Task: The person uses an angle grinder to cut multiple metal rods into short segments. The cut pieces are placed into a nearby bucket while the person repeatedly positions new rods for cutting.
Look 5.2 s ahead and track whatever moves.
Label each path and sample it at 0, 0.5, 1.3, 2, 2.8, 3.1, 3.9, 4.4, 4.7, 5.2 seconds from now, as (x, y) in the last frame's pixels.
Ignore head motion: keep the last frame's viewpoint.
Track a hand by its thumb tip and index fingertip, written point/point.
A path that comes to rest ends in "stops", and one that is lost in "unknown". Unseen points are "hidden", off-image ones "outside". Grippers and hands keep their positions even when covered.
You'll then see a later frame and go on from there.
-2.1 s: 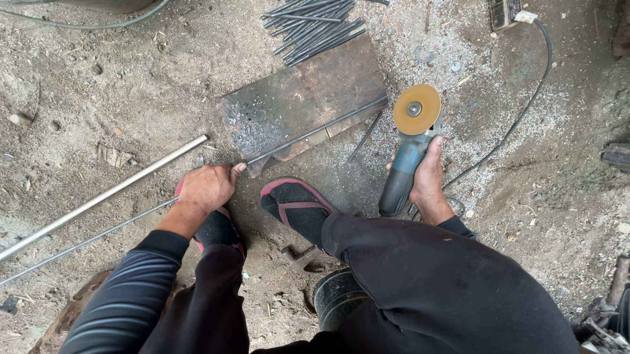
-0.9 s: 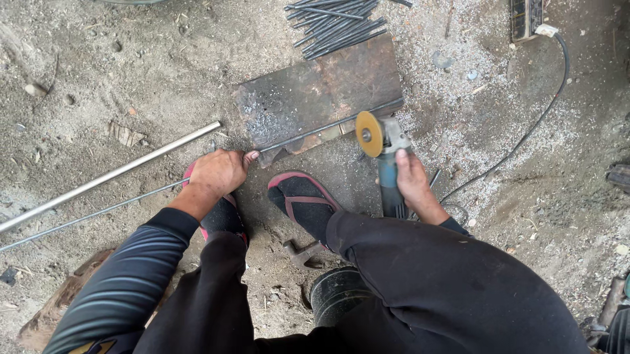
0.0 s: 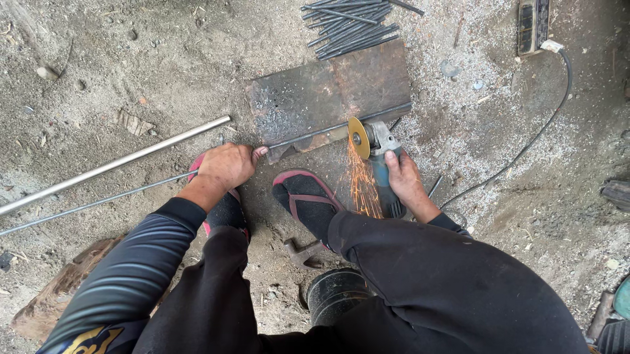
angle grinder with yellow disc: (380, 162) (380, 157) (380, 155) (382, 153) (381, 151) (382, 154) (412, 154) (418, 154) stops
long thin dark metal rod: (202, 171) (200, 170) (198, 170) (197, 172) (192, 172) (196, 173) (162, 182) (223, 153) (232, 155) (222, 155)
left hand: (262, 150)/(245, 160) (263, 149)/(245, 161) (264, 149)/(245, 160) (263, 150)/(244, 162) (266, 148)/(247, 159) (267, 148)/(247, 157) (223, 162)/(218, 156) (259, 130)/(253, 126) (227, 156)/(219, 150) (239, 152)/(228, 152)
right hand: (386, 149)/(389, 147) (389, 147)/(389, 153) (389, 145)/(386, 150) (387, 144)/(388, 146) (389, 144)/(389, 152) (389, 143)/(390, 150) (442, 139)/(409, 141) (450, 143)/(414, 142) (456, 143)/(421, 140) (458, 144)/(419, 143)

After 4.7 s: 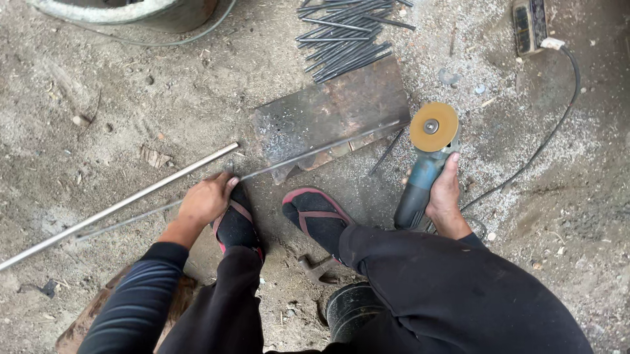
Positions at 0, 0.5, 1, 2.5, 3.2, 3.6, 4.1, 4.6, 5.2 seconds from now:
angle grinder with yellow disc: (427, 165) (428, 166) (427, 165) (384, 175) (385, 165) (385, 163) (386, 164) (385, 162) (378, 155)
left hand: (237, 180)/(231, 175) (248, 176)/(238, 177) (251, 174)/(242, 176) (253, 172)/(247, 174) (255, 172)/(248, 174) (255, 172)/(249, 172) (258, 171)/(250, 173) (257, 171)/(249, 173) (243, 171)/(237, 171)
right hand: (461, 155)/(426, 153) (463, 155)/(423, 156) (461, 155)/(424, 154) (390, 163)/(393, 159) (392, 156)/(389, 159) (389, 153)/(391, 157) (394, 155)/(392, 155) (391, 150)/(393, 155) (383, 144)/(383, 152)

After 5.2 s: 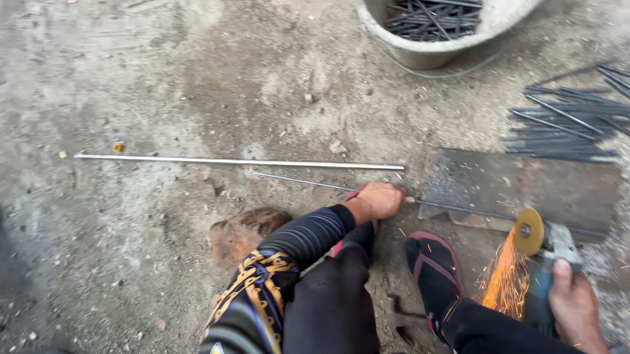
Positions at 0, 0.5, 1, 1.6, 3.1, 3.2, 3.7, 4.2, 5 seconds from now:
angle grinder with yellow disc: (546, 267) (547, 236) (541, 268) (552, 279) (591, 297) (587, 294) (608, 307) (616, 308) (573, 294)
long thin dark metal rod: (406, 200) (419, 200) (394, 204) (397, 203) (433, 194) (444, 197) (443, 207) stops
left hand: (405, 202)/(398, 199) (415, 203)/(411, 201) (402, 209)/(397, 207) (416, 208)/(406, 205) (427, 192)/(420, 187) (428, 199)/(420, 195) (437, 208)/(427, 205) stops
right hand: (563, 259)/(553, 268) (513, 219)/(510, 225) (564, 271)/(554, 268) (572, 274)/(560, 282) outside/(589, 290) outside/(591, 284) outside/(610, 295) outside/(614, 297) (606, 293)/(576, 287)

